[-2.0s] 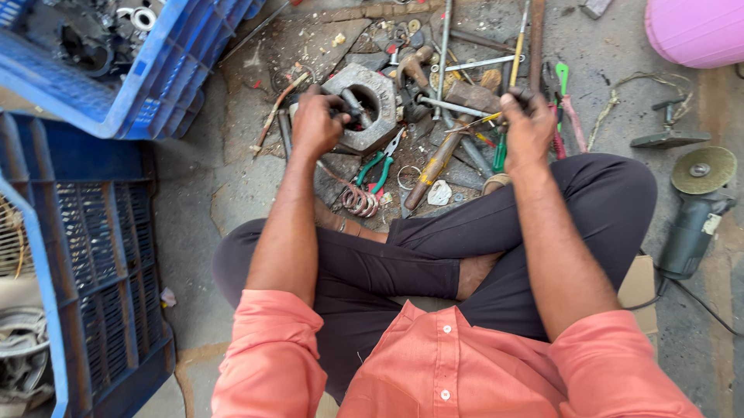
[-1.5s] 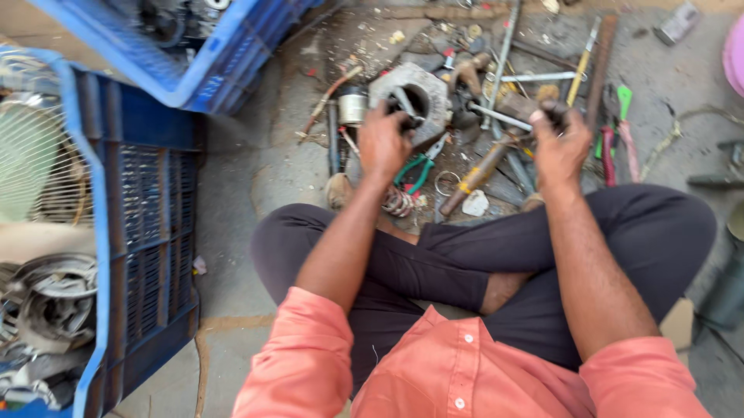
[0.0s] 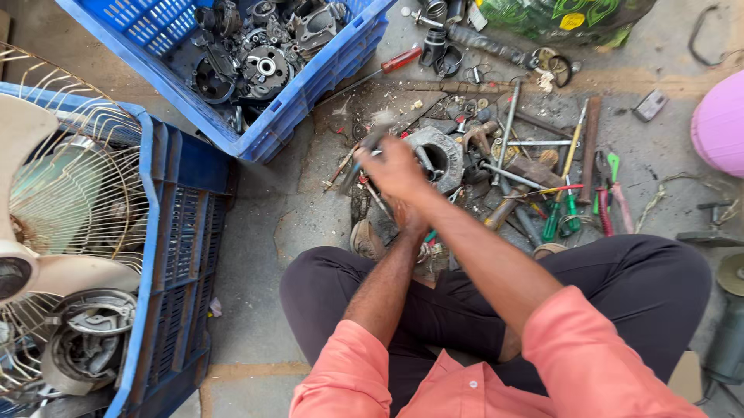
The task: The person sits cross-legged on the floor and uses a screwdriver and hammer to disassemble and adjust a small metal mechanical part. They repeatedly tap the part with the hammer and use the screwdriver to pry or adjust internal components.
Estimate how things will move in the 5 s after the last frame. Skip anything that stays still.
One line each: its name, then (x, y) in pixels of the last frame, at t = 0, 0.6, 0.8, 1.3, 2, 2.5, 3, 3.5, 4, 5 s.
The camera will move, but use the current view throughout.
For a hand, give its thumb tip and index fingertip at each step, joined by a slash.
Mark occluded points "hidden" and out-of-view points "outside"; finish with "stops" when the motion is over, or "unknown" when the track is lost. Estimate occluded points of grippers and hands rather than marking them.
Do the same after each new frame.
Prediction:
steel chisel: (362, 159) (483, 175) (481, 172) (477, 161) (473, 162) (474, 154) (485, 150) stops
thin red and yellow handled tool: (558, 189) (558, 189) (558, 189) (558, 189) (558, 189) (558, 189) (558, 189) (558, 189) (594, 205) (613, 201)
left hand: (432, 189)/(419, 162) (431, 193)/(431, 163) (429, 193)/(439, 169) (421, 202)/(439, 177) (423, 199)/(439, 176) (431, 180)/(437, 153) (513, 155)/(513, 138) (513, 153)/(503, 162) (514, 151)/(507, 153) (512, 154)/(503, 162)
right hand: (358, 154)/(364, 151) (492, 169)/(503, 161) (475, 178)/(486, 159) (465, 172)/(482, 158) (460, 172)/(478, 162) (456, 171)/(473, 155) (474, 178)/(475, 159) (510, 218)/(532, 225) (544, 217)/(555, 190) (588, 179)/(622, 183)

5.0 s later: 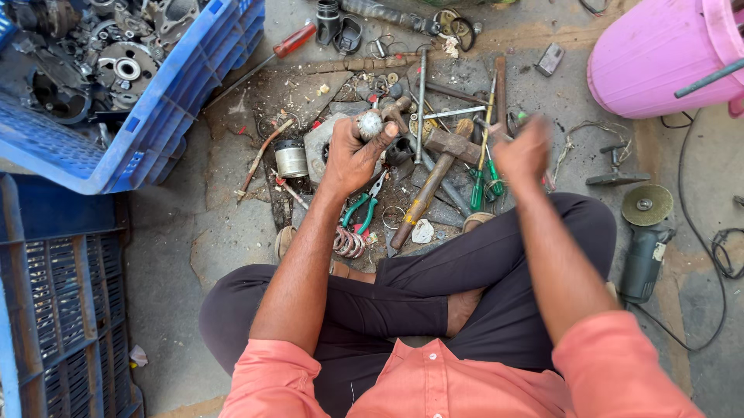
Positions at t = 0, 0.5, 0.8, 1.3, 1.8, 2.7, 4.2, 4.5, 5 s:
steel chisel: (369, 127) (371, 132) (377, 133) (380, 148) (360, 141) (328, 131) (271, 182) (276, 194) (286, 210)
large wooden-handled hammer: (430, 188) (446, 178) (456, 182) (480, 178) (423, 157) (467, 202) (452, 237) stops
left hand: (398, 127)/(394, 137) (398, 131)/(387, 143) (404, 141)/(390, 136) (397, 151)/(390, 154) (386, 144)/(387, 146) (353, 131)/(346, 137) (329, 176)/(319, 164) (333, 176)/(328, 153) (343, 174)/(332, 157)
right hand: (488, 134)/(519, 133) (433, 177)/(430, 180) (440, 194)/(445, 188) (468, 230)/(475, 204) (427, 199)/(444, 177) (454, 234)/(461, 219) (441, 244)/(441, 245) (439, 242)/(440, 244) (436, 238)/(437, 239)

